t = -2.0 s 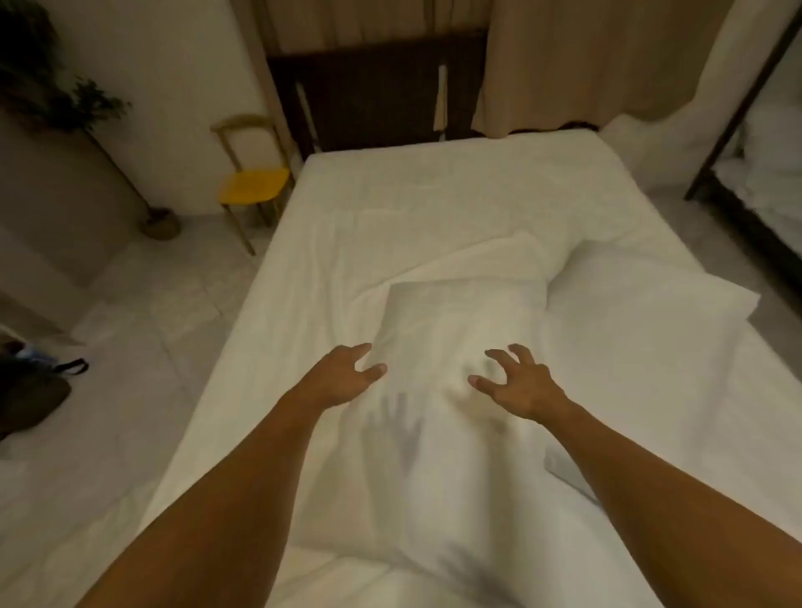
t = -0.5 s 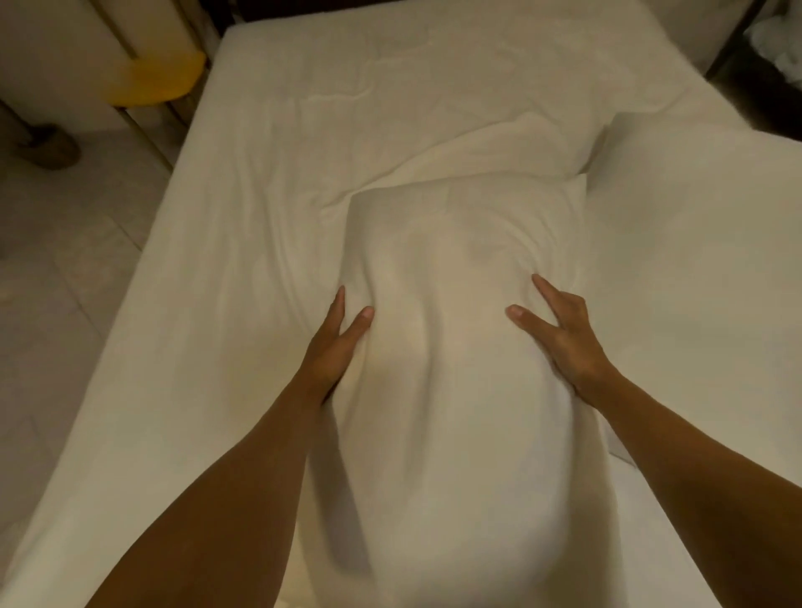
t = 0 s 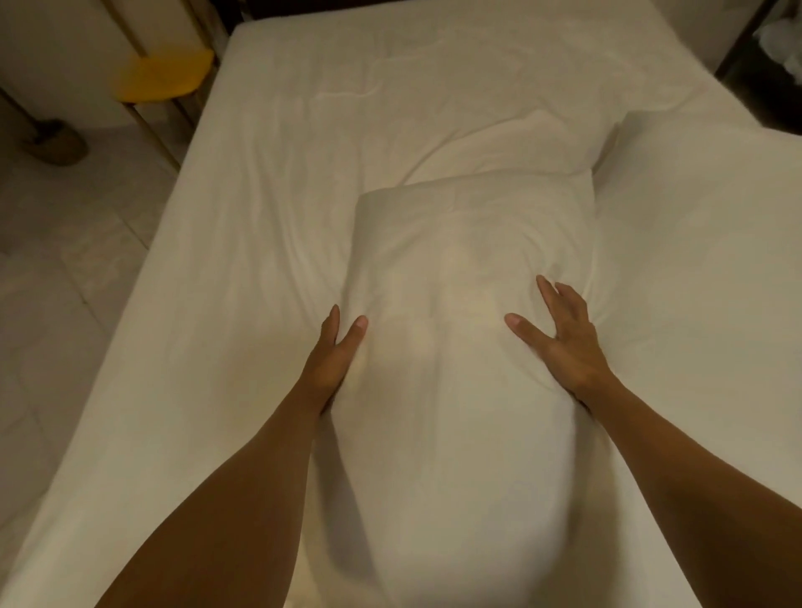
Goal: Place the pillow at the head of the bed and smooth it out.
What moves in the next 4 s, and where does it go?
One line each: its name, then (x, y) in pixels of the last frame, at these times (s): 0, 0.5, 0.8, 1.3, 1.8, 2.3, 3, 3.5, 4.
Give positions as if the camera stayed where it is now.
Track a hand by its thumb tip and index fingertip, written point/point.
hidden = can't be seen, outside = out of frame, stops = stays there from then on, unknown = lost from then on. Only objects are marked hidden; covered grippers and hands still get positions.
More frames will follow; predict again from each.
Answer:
white pillow: (461, 395) (461, 390) (468, 395) outside hidden hidden hidden hidden hidden
left hand: (364, 313)/(338, 301) (418, 317)/(382, 265) (434, 322)/(399, 249) unknown
right hand: (512, 314)/(541, 277) (473, 333)/(488, 273) (493, 336)/(506, 263) unknown

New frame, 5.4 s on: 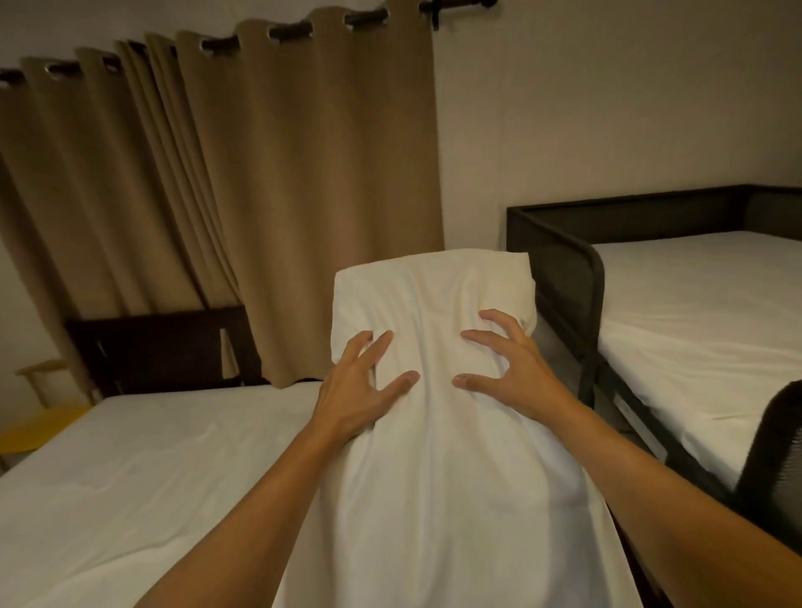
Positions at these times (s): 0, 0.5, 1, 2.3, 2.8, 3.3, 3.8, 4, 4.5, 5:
white pillow: (445, 439) (454, 363) (460, 331) (422, 274) (374, 267) (335, 267) (323, 264) (312, 268) (285, 269) (252, 269)
left hand: (413, 371)/(387, 328) (429, 314)/(406, 289) (438, 292)/(417, 273) (406, 258)/(390, 245) (352, 261)/(334, 251) (301, 276)/(280, 269) (288, 282)/(264, 282) (277, 289)/(254, 288) (247, 288)/(221, 288) (209, 290)/(183, 289)
right hand: (456, 377)/(461, 333) (458, 318)/(462, 291) (465, 293)/(465, 273) (424, 256)/(422, 244) (369, 260)/(364, 248) (319, 272)/(308, 263) (299, 278)/(283, 274) (288, 282)/(272, 279) (256, 285)/(240, 279) (227, 280)/(207, 278)

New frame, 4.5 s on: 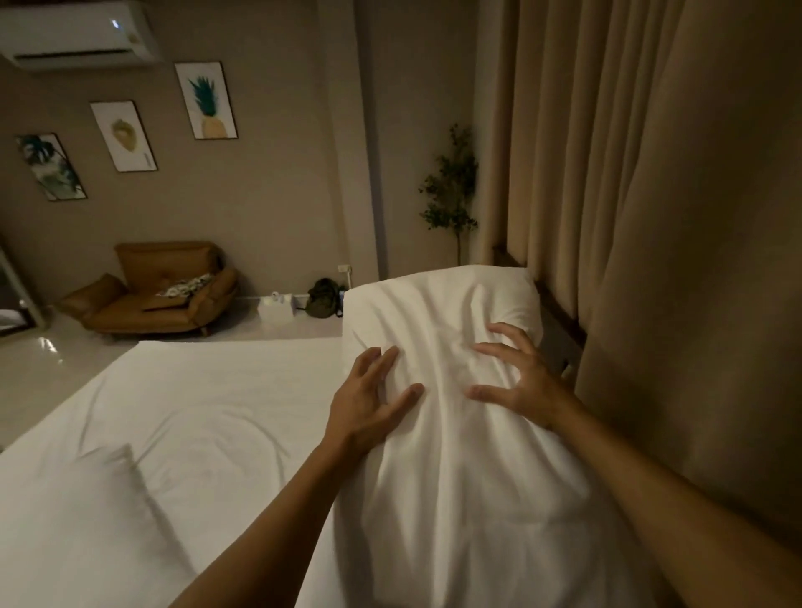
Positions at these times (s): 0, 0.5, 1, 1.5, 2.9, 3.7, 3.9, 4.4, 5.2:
white pillow: (461, 445) (447, 366) (455, 328) (465, 345) (467, 369) (471, 371) (465, 378) stops
left hand: (418, 385)/(394, 345) (411, 327)/(391, 300) (434, 310)/(419, 297) (449, 332)/(435, 321) (445, 351)/(434, 343) (458, 346)/(454, 338) (448, 355)/(443, 349) (458, 370)/(451, 358) (437, 359)/(428, 353)
right hand: (468, 389)/(472, 347) (455, 330)/(454, 301) (462, 310)/(460, 296) (469, 330)/(468, 319) (469, 352)/(470, 340) (462, 346)/(464, 339) (477, 355)/(481, 349) (472, 369)/(473, 361) (481, 353)/(488, 350)

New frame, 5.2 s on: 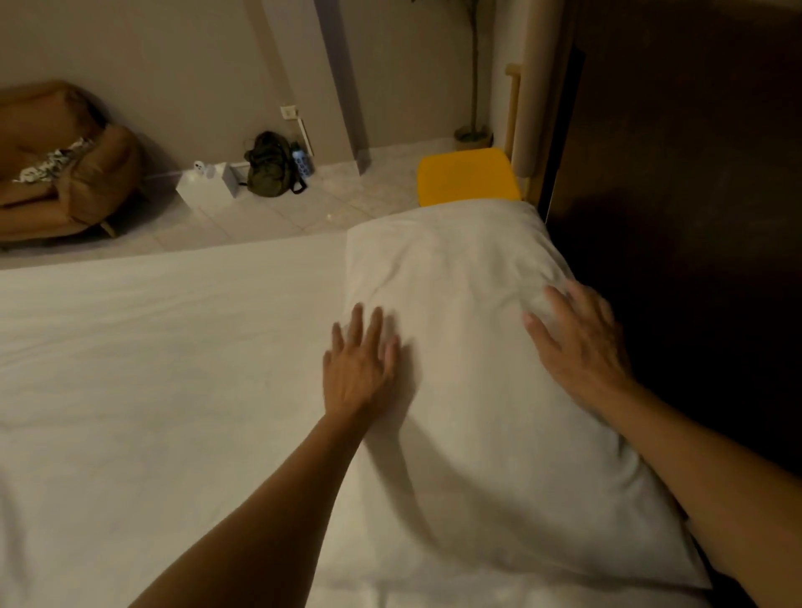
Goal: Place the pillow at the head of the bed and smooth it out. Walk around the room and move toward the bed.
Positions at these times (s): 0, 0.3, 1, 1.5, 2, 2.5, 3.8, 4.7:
left hand: (393, 335)/(376, 307) (431, 350)/(418, 320) outside unknown
right hand: (528, 316)/(545, 293) (491, 335)/(502, 303) outside/(36, 253) unknown

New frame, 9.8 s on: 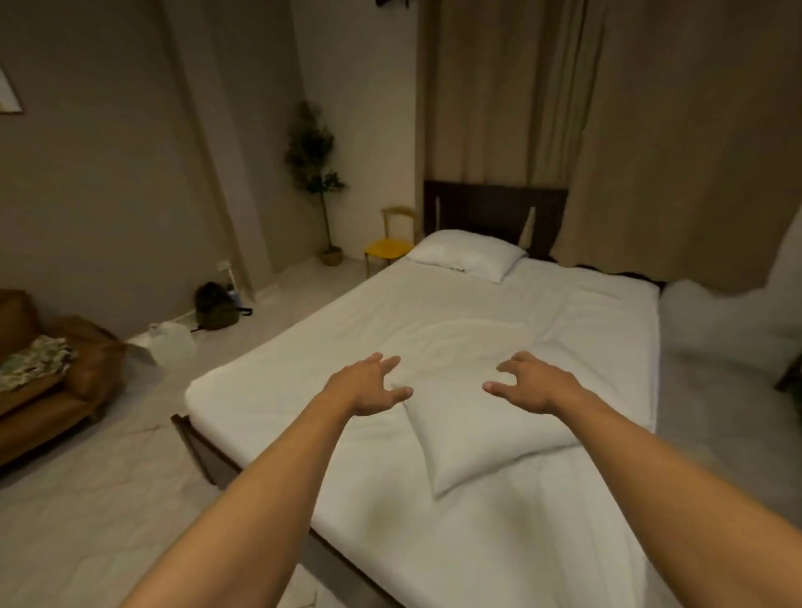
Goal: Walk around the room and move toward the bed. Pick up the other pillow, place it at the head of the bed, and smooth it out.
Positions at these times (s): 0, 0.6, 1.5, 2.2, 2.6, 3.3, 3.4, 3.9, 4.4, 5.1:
white pillow: (495, 420) (495, 420) (495, 420) (506, 402) (503, 412) (496, 413) (502, 409) (544, 384) (669, 406) (758, 437)
left hand: (411, 389)/(396, 353) (454, 371)/(447, 350) (459, 373)/(455, 361) (445, 379)/(444, 378) (466, 364)/(459, 369) (495, 354)/(496, 338) (497, 355)/(502, 340) (539, 329)/(548, 306) (660, 323)/(659, 283) (746, 332)/(744, 280)
right hand: (481, 381)/(496, 363) (501, 384)/(518, 382) (491, 399)/(511, 399) (503, 403)/(526, 404) (517, 405)/(543, 404) (525, 382)/(546, 373) (528, 376)/(546, 368) (578, 356)/(600, 343) (745, 362)/(768, 334) outside

